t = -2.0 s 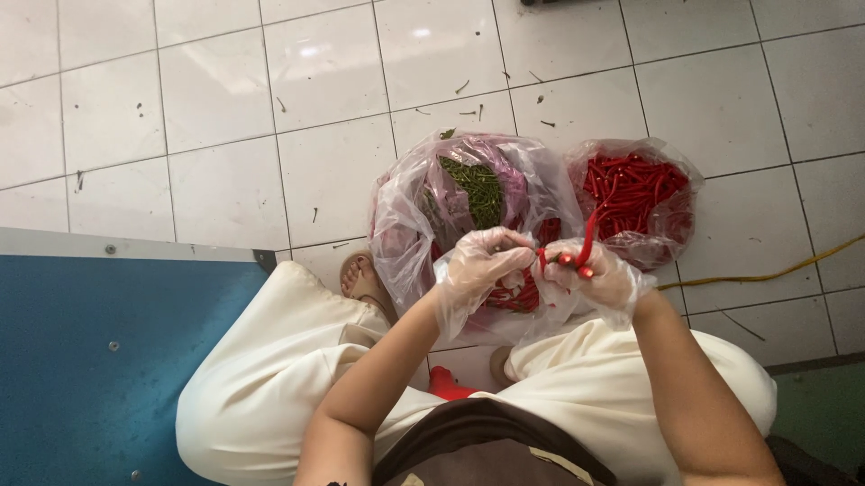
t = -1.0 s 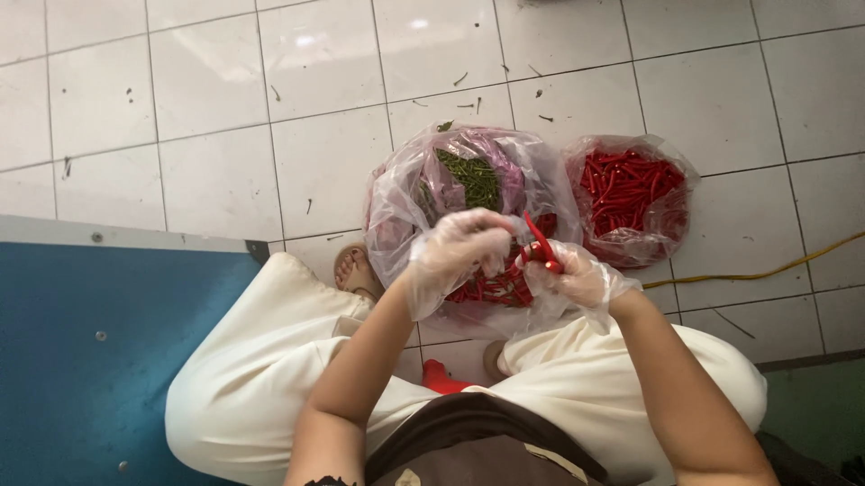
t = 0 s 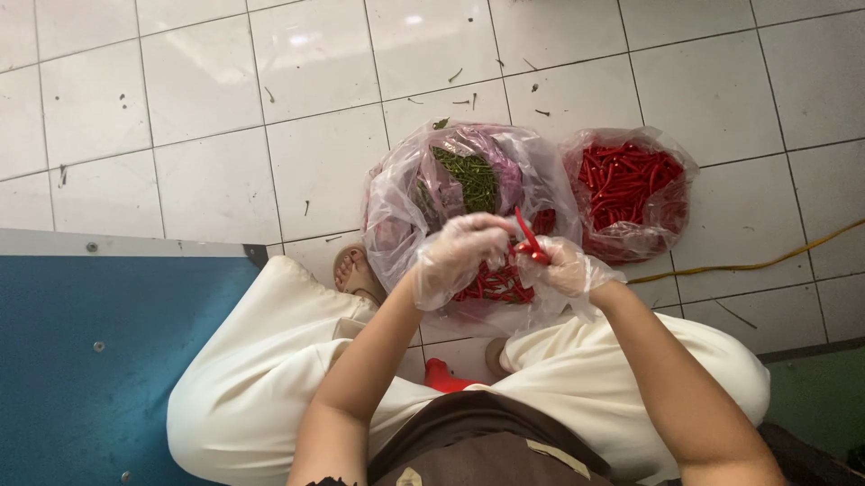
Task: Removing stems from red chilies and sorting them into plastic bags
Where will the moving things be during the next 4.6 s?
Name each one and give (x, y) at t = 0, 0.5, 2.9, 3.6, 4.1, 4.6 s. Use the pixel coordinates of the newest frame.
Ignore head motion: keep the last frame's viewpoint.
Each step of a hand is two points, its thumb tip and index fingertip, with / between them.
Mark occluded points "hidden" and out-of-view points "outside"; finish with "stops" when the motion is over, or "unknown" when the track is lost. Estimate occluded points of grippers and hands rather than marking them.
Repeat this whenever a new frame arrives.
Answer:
bunch of red chilies: (532, 246) (543, 227) hidden hidden hidden hidden
bunch of red chilies: hidden hidden (511, 229) (522, 212) (543, 203) (546, 199)
left hand: (503, 236)/(509, 224) (495, 217)/(500, 213) (437, 207)/(440, 196) (518, 198)/(517, 191) (486, 175)/(496, 167) (465, 158)/(476, 160)
right hand: (524, 267)/(519, 258) (529, 232)/(525, 227) (502, 249)/(503, 250) (508, 233)/(507, 229) (527, 208)/(520, 221) (523, 206)/(518, 205)

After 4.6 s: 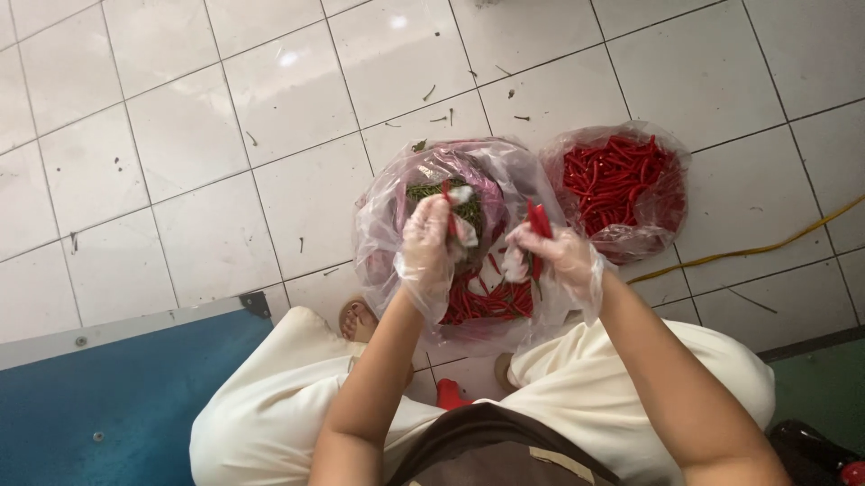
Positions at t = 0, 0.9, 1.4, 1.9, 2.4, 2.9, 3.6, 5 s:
bunch of red chilies: (538, 227) (546, 219) (548, 225) (546, 230) (562, 227) (558, 221) (509, 252) (495, 269)
left hand: (448, 201)/(460, 200) (513, 268)/(522, 262) (522, 259)/(523, 246) (502, 245)/(507, 239) (524, 270)/(526, 260) (492, 220)/(473, 215) (480, 217)/(476, 208) (491, 246)/(489, 238)
right hand: (515, 237)/(511, 234) (528, 217)/(524, 230) (547, 205)/(531, 221) (552, 211)/(537, 218) (580, 203)/(557, 210) (543, 203)/(536, 209) (493, 272)/(495, 272) (487, 295)/(512, 291)

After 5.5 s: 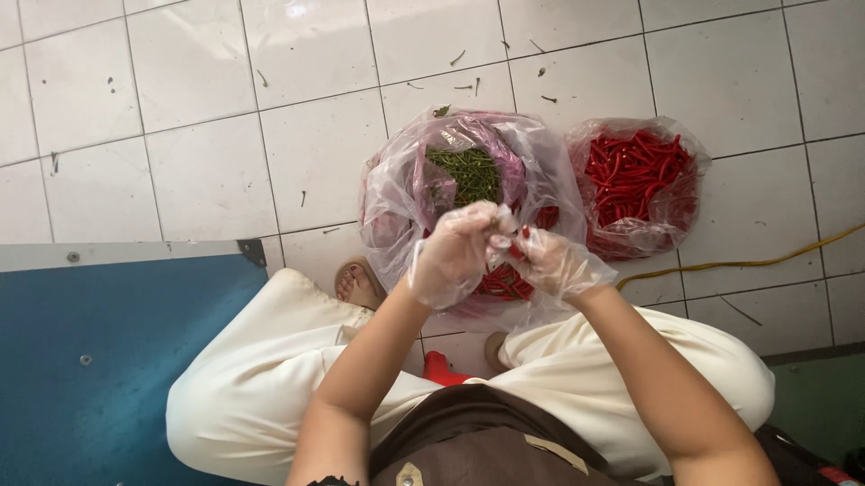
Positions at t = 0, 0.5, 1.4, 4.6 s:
left hand: (494, 216)/(497, 217) (517, 232)/(515, 231) (458, 234)/(460, 221) (459, 259)/(464, 256)
right hand: (502, 258)/(516, 257) (511, 254)/(525, 252) (570, 208)/(563, 195) (531, 287)/(529, 271)

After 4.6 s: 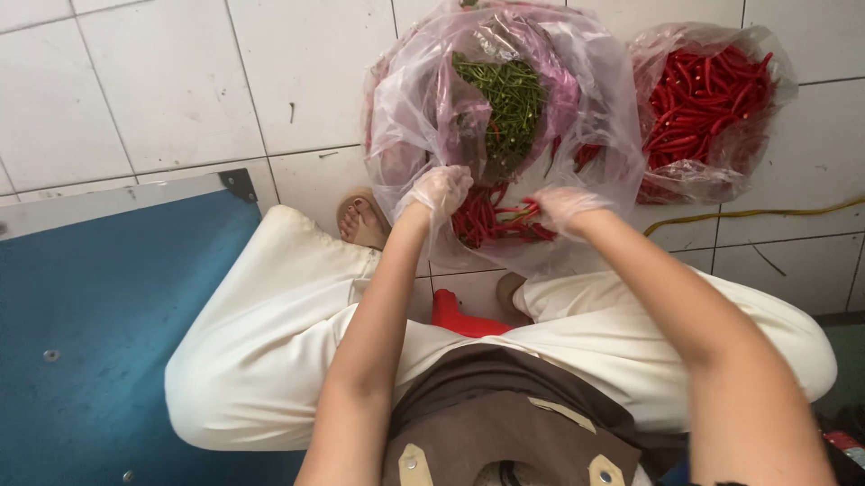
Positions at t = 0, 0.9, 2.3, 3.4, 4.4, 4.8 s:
bunch of red chilies: (528, 211) (601, 162) (599, 160) (552, 182) (560, 213) (553, 199)
left hand: (464, 188)/(468, 184) (519, 162)/(513, 152) (569, 196)/(569, 160) (551, 185)/(555, 185) (552, 212)/(551, 208) (539, 193)/(543, 172)
right hand: (544, 225)/(542, 206) (574, 175)/(577, 162) (563, 171)/(562, 170) (543, 198)/(542, 159) (560, 217)/(551, 212) (547, 211)/(544, 198)

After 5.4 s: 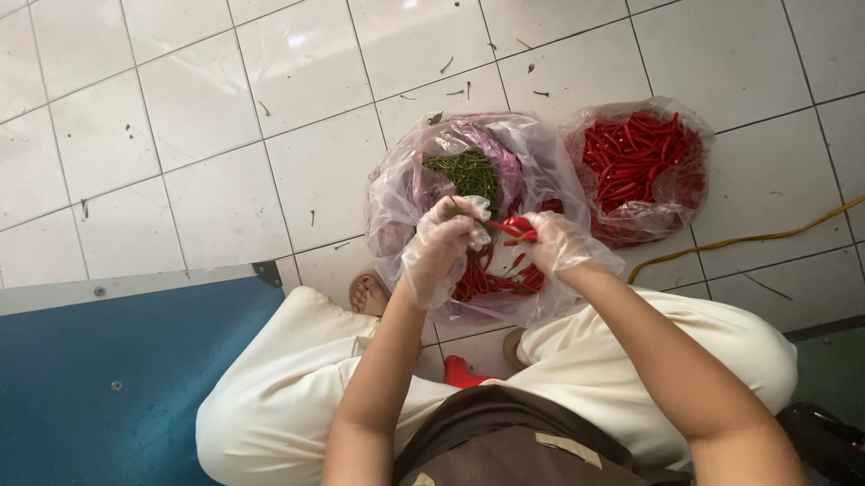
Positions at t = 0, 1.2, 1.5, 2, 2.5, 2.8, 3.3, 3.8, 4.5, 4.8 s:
bunch of red chilies: (518, 229) (512, 226) (517, 223) (516, 233) (507, 223) (512, 230) (520, 215) (539, 205) (527, 220) (567, 189)
left hand: (474, 218)/(471, 204) (509, 240)/(502, 246) (516, 239)/(511, 232) (523, 266)/(525, 255) (510, 240)/(507, 222) (498, 230)/(499, 225) (512, 224)/(508, 214) (472, 210)/(469, 204) (502, 255)/(506, 253) (509, 239)/(516, 222)
right hand: (522, 242)/(519, 231) (506, 230)/(513, 211) (516, 239)/(513, 233) (517, 242)/(521, 216) (498, 236)/(508, 217) (497, 235)/(506, 225) (512, 226)/(511, 224) (519, 202)/(511, 214) (505, 220)/(509, 225) (540, 188)/(541, 189)

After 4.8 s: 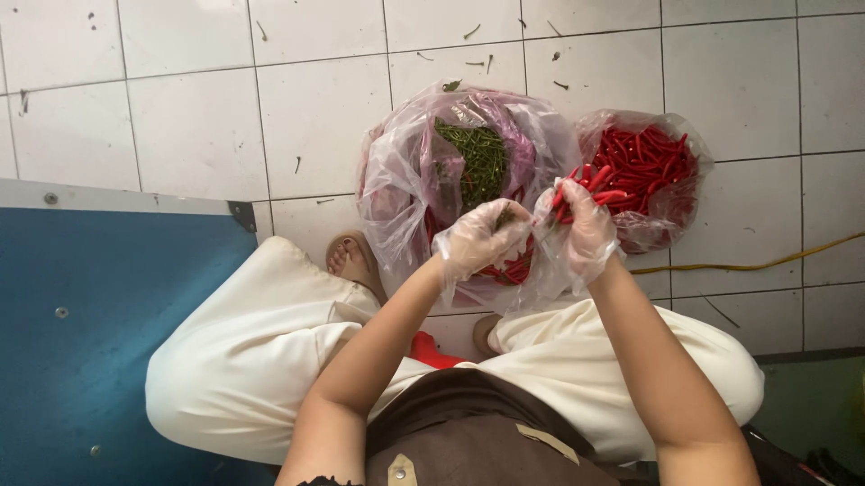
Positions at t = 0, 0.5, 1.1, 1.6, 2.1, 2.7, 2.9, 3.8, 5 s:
bunch of red chilies: (584, 193) (557, 206) (542, 215) (520, 239) (522, 220) (521, 212) (521, 217) (527, 209) hidden
left hand: (519, 232)/(530, 217) (529, 245)/(531, 238) (509, 177)/(502, 148) (531, 212)/(530, 200) (506, 184)/(512, 194) (504, 182)/(520, 185) (517, 195)/(515, 193) (526, 185)/(533, 175) (560, 213)/(559, 209)
right hand: (558, 186)/(556, 187) (535, 192)/(531, 191) (521, 227)/(515, 214) (510, 268)/(503, 250) (511, 245)/(508, 226) (515, 236)/(517, 193) (524, 237)/(524, 199) (634, 190)/(653, 165) (611, 176)/(573, 152)

